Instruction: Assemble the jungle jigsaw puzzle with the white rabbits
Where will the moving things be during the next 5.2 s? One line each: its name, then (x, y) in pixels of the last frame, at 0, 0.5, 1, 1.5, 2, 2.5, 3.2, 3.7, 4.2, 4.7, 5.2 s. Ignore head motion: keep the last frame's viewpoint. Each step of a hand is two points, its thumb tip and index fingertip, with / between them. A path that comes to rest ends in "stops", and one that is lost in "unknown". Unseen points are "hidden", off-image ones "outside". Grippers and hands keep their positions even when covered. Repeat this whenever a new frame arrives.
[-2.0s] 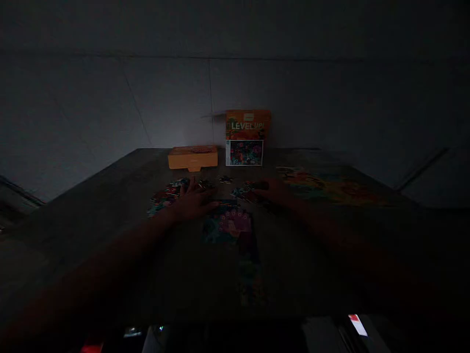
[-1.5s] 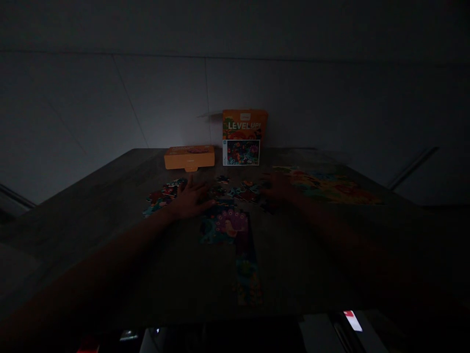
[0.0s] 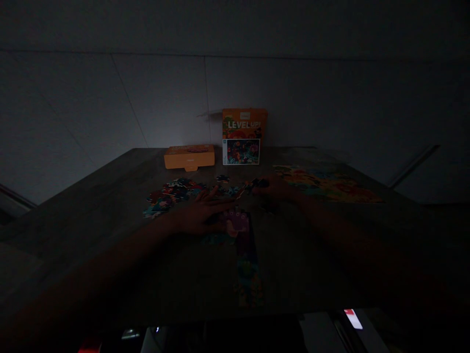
dark blue edge puzzle piece: (260, 183) (234, 193) (229, 188) (222, 184) (219, 177) hidden hidden hidden hidden hidden hidden
dark navy puzzle piece: hidden hidden hidden hidden (264, 185) (262, 184) (243, 198) (237, 205) stops
left hand: (225, 230)/(237, 205) (226, 220)/(233, 202) (222, 204)/(226, 200) (217, 195)/(218, 195) (217, 191)/(218, 187) (218, 207)/(220, 193) (220, 220)/(225, 205) (221, 226)/(230, 211) (222, 226)/(229, 211) (224, 232)/(236, 226) (224, 232)/(237, 228)
right hand: (252, 192)/(256, 192) (239, 197)/(237, 194) (251, 187)/(250, 182) (240, 199)/(237, 194) (269, 176)/(266, 173) (259, 190)/(260, 184) (243, 190)/(244, 193) (240, 198)/(237, 197) (239, 200)/(238, 199) (240, 201)/(241, 203) (241, 204)/(242, 204)

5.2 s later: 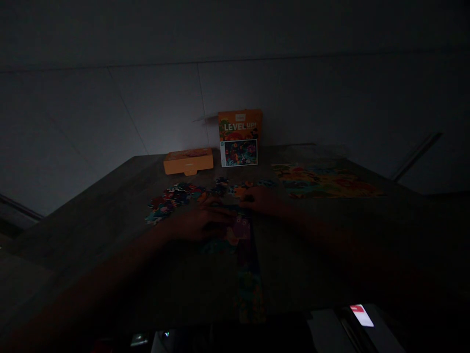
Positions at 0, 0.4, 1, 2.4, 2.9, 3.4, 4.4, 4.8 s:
left hand: (225, 234)/(237, 229) (226, 233)/(239, 226) (227, 231)/(240, 219) (213, 227)/(224, 202) (213, 233)/(227, 207) (213, 234)/(227, 208) (214, 233)/(227, 210) (213, 227)/(223, 210)
right hand: (240, 205)/(242, 205) (242, 204)/(243, 204) (241, 214)/(250, 216) (242, 211)/(241, 207) stops

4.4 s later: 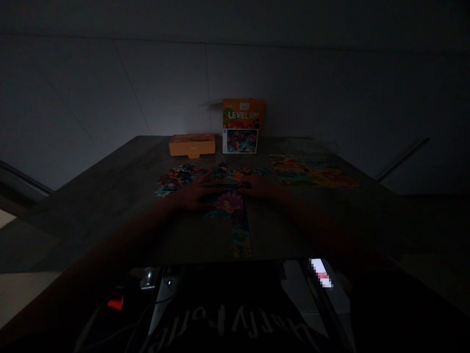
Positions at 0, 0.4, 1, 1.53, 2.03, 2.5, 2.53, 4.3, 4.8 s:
left hand: (213, 207)/(226, 190) (214, 202)/(222, 190) (193, 177)/(189, 170) (195, 179)/(191, 172) (194, 178)/(189, 175) (190, 181)/(181, 180) (190, 181)/(181, 180) (189, 175)/(187, 174) (214, 191)/(222, 177)
right hand: (239, 191)/(239, 189) (240, 190)/(239, 189) (263, 172)/(265, 173) (255, 175)/(257, 175) (254, 175)/(255, 172) (250, 179)/(250, 178) (249, 181)/(249, 179) (256, 182)/(260, 188) (240, 182)/(246, 190)

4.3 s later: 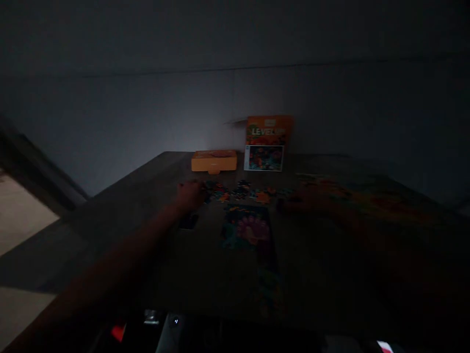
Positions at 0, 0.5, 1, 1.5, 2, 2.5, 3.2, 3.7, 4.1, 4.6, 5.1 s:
dark purple edge puzzle piece: (189, 222) (189, 222) (189, 222) (216, 219) (223, 221) (225, 222) (226, 221) (191, 221) stops
teal and yellow puzzle piece: hidden hidden hidden hidden hidden hidden hidden hidden hidden (200, 185) (243, 210)
left hand: (210, 192)/(208, 191) (237, 214)/(247, 198) (222, 196)/(227, 190) (220, 235)/(238, 214) (228, 236)/(242, 218) (229, 236)/(242, 217) (230, 234)/(243, 215) (197, 186)/(189, 185) unknown
right hand: (286, 206)/(291, 214) (268, 206)/(276, 217) (279, 198)/(279, 201) (281, 200)/(285, 205) (291, 203)/(301, 209) (286, 207)/(285, 198) (284, 206)/(286, 204) (272, 221)/(270, 208) (273, 220)/(271, 209) (273, 220)/(271, 210) (258, 213)/(256, 213)

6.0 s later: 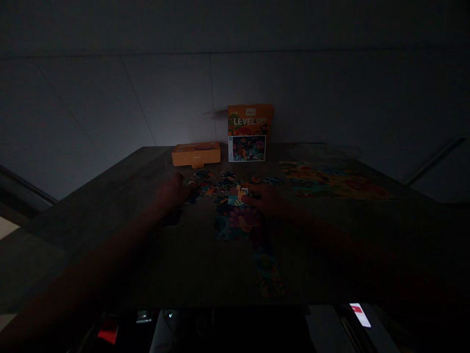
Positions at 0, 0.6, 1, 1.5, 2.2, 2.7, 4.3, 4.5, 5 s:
teal and yellow puzzle piece: (236, 199) (234, 200) (262, 181) (266, 184) hidden hidden hidden hidden hidden
left hand: (197, 184)/(186, 182) (227, 201)/(221, 203) (195, 178)/(191, 182) (178, 182)/(169, 188) unknown
right hand: (242, 198)/(244, 201) (237, 201)/(244, 207) (265, 179)/(266, 185) (265, 184)/(273, 182) (248, 196)/(249, 196) (247, 195)/(247, 195) (256, 180)/(262, 186) stops

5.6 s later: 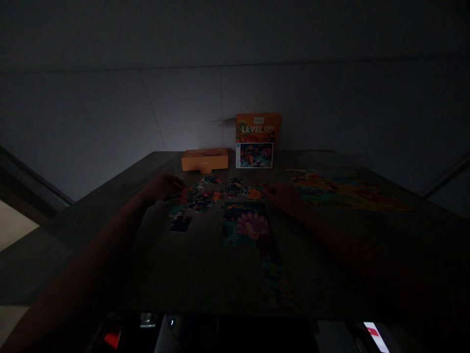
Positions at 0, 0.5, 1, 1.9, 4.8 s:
left hand: (176, 191)/(185, 189) (190, 190)/(188, 185) (211, 201)/(215, 195) (203, 203)/(201, 200) (207, 190)/(209, 183)
right hand: (263, 189)/(267, 195) (262, 191)/(265, 196) (261, 192)/(265, 198) (261, 193)/(264, 197) (254, 191)/(259, 180)

